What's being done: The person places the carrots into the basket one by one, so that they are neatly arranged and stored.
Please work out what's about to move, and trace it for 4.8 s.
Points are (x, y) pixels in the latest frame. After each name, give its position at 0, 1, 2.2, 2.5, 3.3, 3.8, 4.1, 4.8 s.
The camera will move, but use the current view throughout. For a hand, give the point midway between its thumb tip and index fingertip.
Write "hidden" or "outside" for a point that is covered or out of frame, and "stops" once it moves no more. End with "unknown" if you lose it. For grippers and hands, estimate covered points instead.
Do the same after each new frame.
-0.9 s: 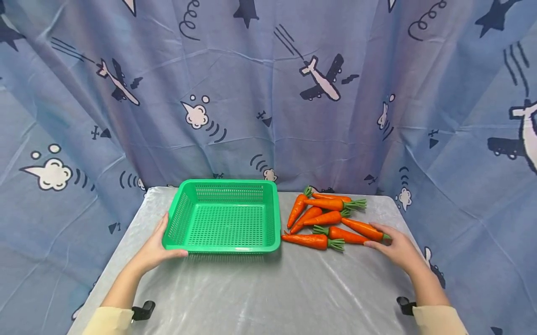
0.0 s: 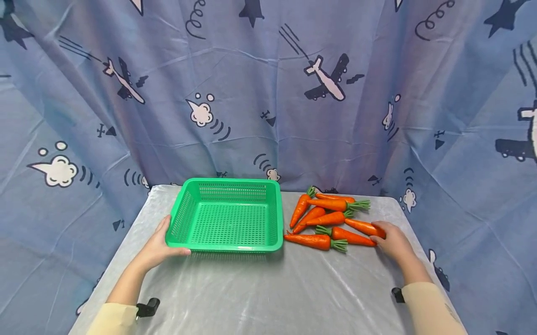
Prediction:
orange carrot with green top: (367, 228) (376, 227) (338, 204) (330, 201) (309, 197) (298, 195) (290, 193) (273, 188)
right hand: (379, 230) (391, 231) (354, 207) (346, 204) (324, 199) (313, 197) (306, 194) (287, 188)

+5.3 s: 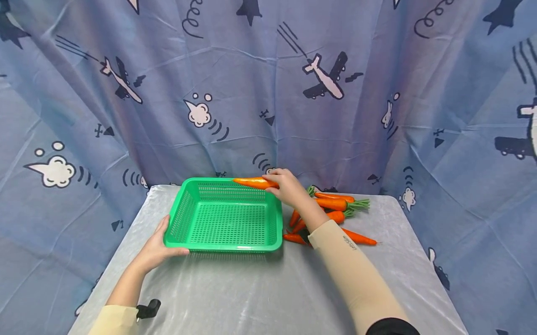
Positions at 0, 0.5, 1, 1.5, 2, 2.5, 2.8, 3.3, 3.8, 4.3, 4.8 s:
orange carrot with green top: (258, 183) (245, 182) (235, 186) (230, 193) (232, 200) (235, 204) (236, 205) (238, 205) (237, 205) (239, 211) (239, 211)
right hand: (273, 183) (259, 182) (248, 186) (242, 194) (244, 201) (250, 204) (250, 203) (251, 204) (250, 203) (248, 201) (244, 189)

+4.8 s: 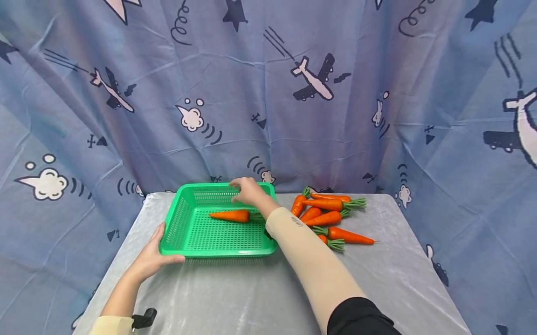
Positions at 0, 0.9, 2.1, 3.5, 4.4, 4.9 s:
orange carrot with green top: (322, 239) (322, 239) (322, 239) (322, 239) (322, 239) (305, 246)
right hand: (239, 193) (252, 180) (289, 187) (314, 219) (319, 236) (320, 242)

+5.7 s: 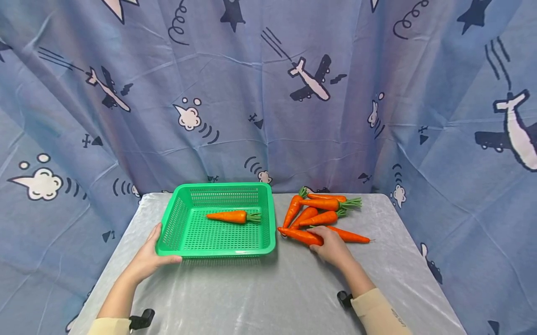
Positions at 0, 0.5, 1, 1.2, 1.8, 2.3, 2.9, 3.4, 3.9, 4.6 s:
orange carrot with green top: (305, 237) (304, 228) (301, 217) (299, 213) (288, 207) (279, 203) (266, 197) (255, 193) (243, 190) (224, 193)
right hand: (317, 238) (316, 228) (313, 218) (310, 214) (301, 208) (291, 203) (278, 198) (269, 193) (257, 190) (239, 193)

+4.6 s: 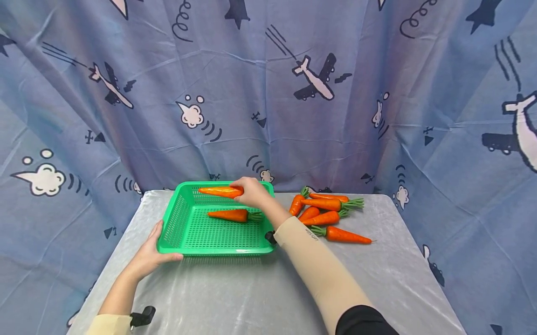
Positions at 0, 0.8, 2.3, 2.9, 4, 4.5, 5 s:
orange carrot with green top: (226, 192) (227, 199) (233, 205) stops
right hand: (241, 192) (243, 199) (240, 184) (246, 176) (274, 183) (288, 191) (298, 198)

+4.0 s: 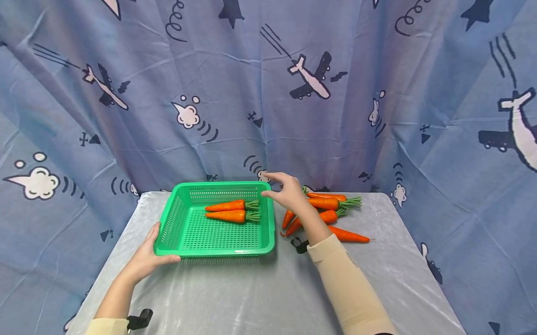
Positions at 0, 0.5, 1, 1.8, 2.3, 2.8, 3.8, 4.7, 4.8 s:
orange carrot with green top: (343, 235) (343, 235) (343, 235) (343, 235) (343, 235) (343, 235) (337, 236) (332, 230) (331, 228)
right hand: (271, 184) (285, 191) (295, 198) (313, 210) (330, 217) (336, 223) (336, 232) (332, 224) (331, 223)

